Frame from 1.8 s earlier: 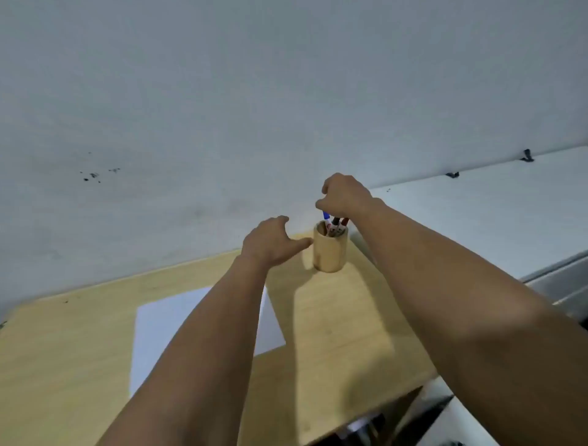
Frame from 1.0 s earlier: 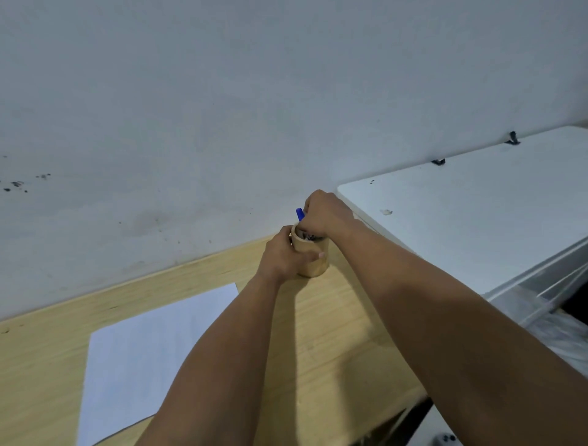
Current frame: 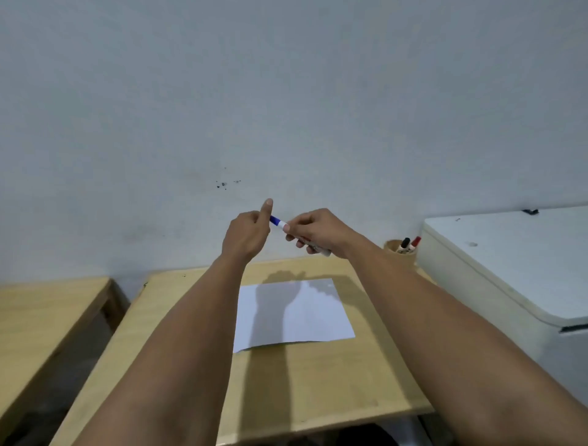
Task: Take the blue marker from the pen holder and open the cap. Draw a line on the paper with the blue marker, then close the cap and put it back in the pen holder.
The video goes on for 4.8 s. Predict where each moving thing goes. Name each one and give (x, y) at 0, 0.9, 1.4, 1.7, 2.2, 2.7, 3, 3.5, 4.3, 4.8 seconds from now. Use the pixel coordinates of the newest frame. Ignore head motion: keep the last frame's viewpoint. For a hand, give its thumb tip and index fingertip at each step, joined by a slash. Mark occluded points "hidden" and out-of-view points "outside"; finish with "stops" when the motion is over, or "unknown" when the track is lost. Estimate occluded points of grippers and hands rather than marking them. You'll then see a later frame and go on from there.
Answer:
blue marker: (300, 236) (277, 251) (285, 245) (263, 297) (263, 282) (255, 281) (252, 283) (251, 284) (266, 257) (267, 258)
blue marker cap: (275, 221) (230, 273) (210, 297) stops
left hand: (268, 198)/(267, 233) (220, 292)/(209, 293) (243, 317)/(239, 299) (250, 334)/(246, 309) (248, 336)/(238, 306) (247, 336)/(235, 304) (246, 337)/(229, 304) (246, 336)/(229, 305) (246, 337)/(230, 306) (213, 294)/(214, 292)
right hand: (285, 227)/(285, 233) (282, 250)/(269, 240) (274, 234)/(269, 244) (252, 302)/(257, 284) (251, 275)/(250, 275) (239, 276)/(241, 289) (242, 283)/(243, 293) (240, 285)/(241, 295) (254, 246)/(254, 256) (276, 265)/(277, 261)

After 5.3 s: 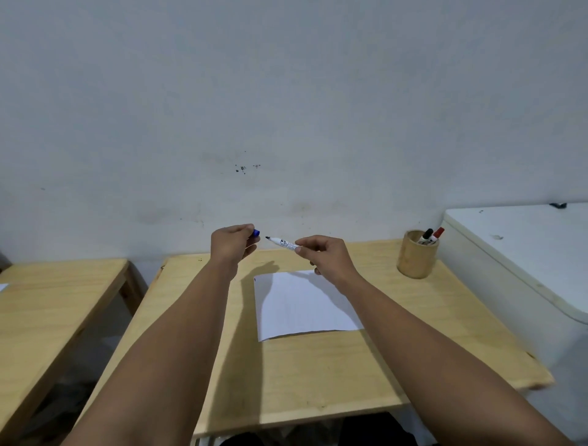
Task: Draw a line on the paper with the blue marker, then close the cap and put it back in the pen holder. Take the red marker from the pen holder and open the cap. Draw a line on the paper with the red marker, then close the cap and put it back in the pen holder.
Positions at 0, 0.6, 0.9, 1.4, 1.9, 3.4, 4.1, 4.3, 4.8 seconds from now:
blue marker: (289, 246) (316, 228) (335, 217) (421, 190) (420, 226) (425, 234) stops
blue marker cap: (255, 234) (298, 219) (321, 203) (426, 167) (423, 213) (429, 222) stops
red marker: (432, 239) (432, 239) (432, 239) (432, 239) hidden (369, 218) (313, 243) (314, 249) (313, 234)
red marker cap: (438, 232) (438, 232) (438, 232) (438, 232) hidden (354, 195) hidden hidden hidden
left hand: (251, 231)/(255, 230) (292, 217)/(297, 219) (320, 200)/(324, 200) (400, 237)/(384, 208) (432, 257)/(414, 234) (338, 184)/(336, 214) (234, 261)/(220, 269) (244, 278)/(231, 280) (265, 302)/(253, 292)
right hand: (299, 251)/(297, 246) (324, 232)/(323, 229) (340, 224)/(340, 216) (422, 198)/(420, 190) (418, 227)/(418, 224) (354, 207)/(349, 209) (307, 238)/(306, 228) (309, 239)/(304, 235) (295, 230)/(295, 233)

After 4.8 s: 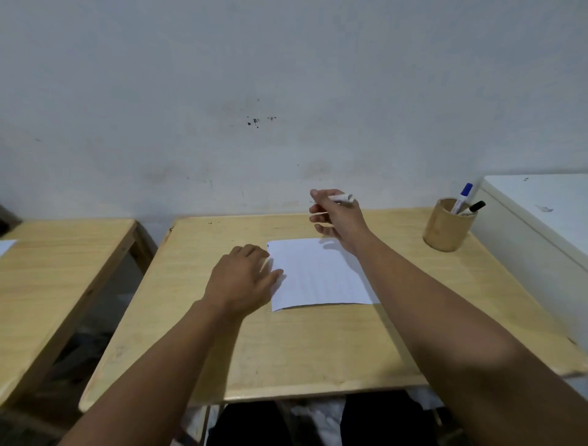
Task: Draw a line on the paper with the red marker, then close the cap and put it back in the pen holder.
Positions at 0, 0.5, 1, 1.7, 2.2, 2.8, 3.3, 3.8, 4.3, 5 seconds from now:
red marker: (334, 199) (292, 231) (293, 237) (295, 236) (291, 203) (269, 213) (277, 208) (349, 185) (469, 167) (469, 185)
red marker cap: hidden (232, 247) (188, 237) (188, 237) (188, 237) (223, 207) (244, 188) (337, 169) (469, 146) (490, 164)
left hand: (279, 271)/(266, 260) (284, 289)/(266, 256) (281, 293)/(257, 256) (281, 293)/(257, 257) (275, 274)/(255, 274) (197, 235)/(203, 237) (243, 184)/(244, 183) (320, 162)/(320, 162) (438, 143)/(435, 145) (455, 231)/(427, 199)
right hand: (314, 193)/(313, 198) (274, 228)/(272, 235) (278, 238)/(282, 249) (277, 237)/(280, 245) (300, 187)/(284, 196) (284, 220)/(275, 216) (287, 215)/(282, 209) (356, 193)/(351, 186) (460, 175)/(464, 169) (458, 199)/(462, 191)

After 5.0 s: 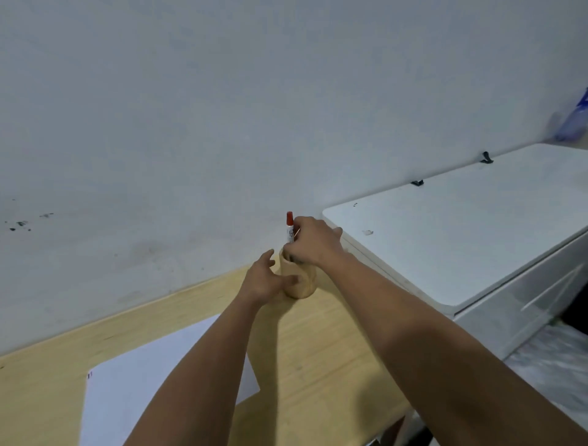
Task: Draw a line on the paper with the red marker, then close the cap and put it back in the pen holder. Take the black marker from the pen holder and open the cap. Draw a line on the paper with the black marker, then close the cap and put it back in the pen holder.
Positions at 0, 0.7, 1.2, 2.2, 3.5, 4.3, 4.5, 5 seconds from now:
red marker: (290, 235) (300, 256) (284, 255) stops
red marker cap: (289, 218) (307, 248) (284, 242) stops
black marker: hidden hidden (297, 250) (116, 332) (121, 316) (116, 354) (114, 355) (118, 345)
black marker cap: hidden hidden (298, 237) (85, 330) (19, 405) stops
left hand: (300, 279)/(273, 250) (300, 281)/(287, 260) (299, 282)/(286, 259) (78, 301)/(74, 349) outside/(76, 408) outside/(57, 405) stops
right hand: (291, 248)/(292, 239) (296, 259)/(299, 248) (296, 250)/(299, 251) (104, 340)/(104, 335) (96, 304)/(93, 325) (92, 360)/(95, 377) (91, 361)/(93, 378) (82, 347)/(97, 359)

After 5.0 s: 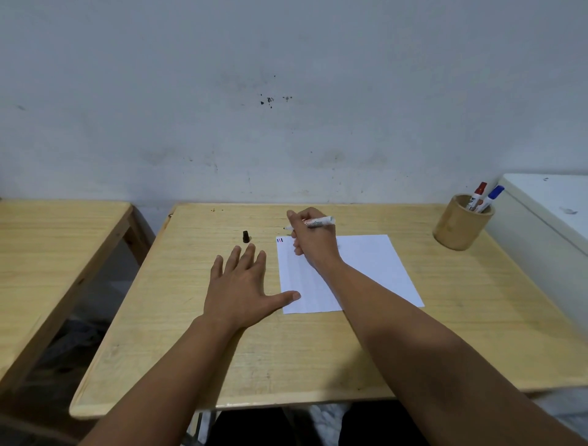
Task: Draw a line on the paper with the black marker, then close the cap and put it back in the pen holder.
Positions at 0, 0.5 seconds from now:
black marker: (312, 223) (333, 200)
left hand: (297, 290)/(262, 248) (255, 236)/(246, 222)
right hand: (288, 214)/(295, 228) (333, 194)/(330, 196)

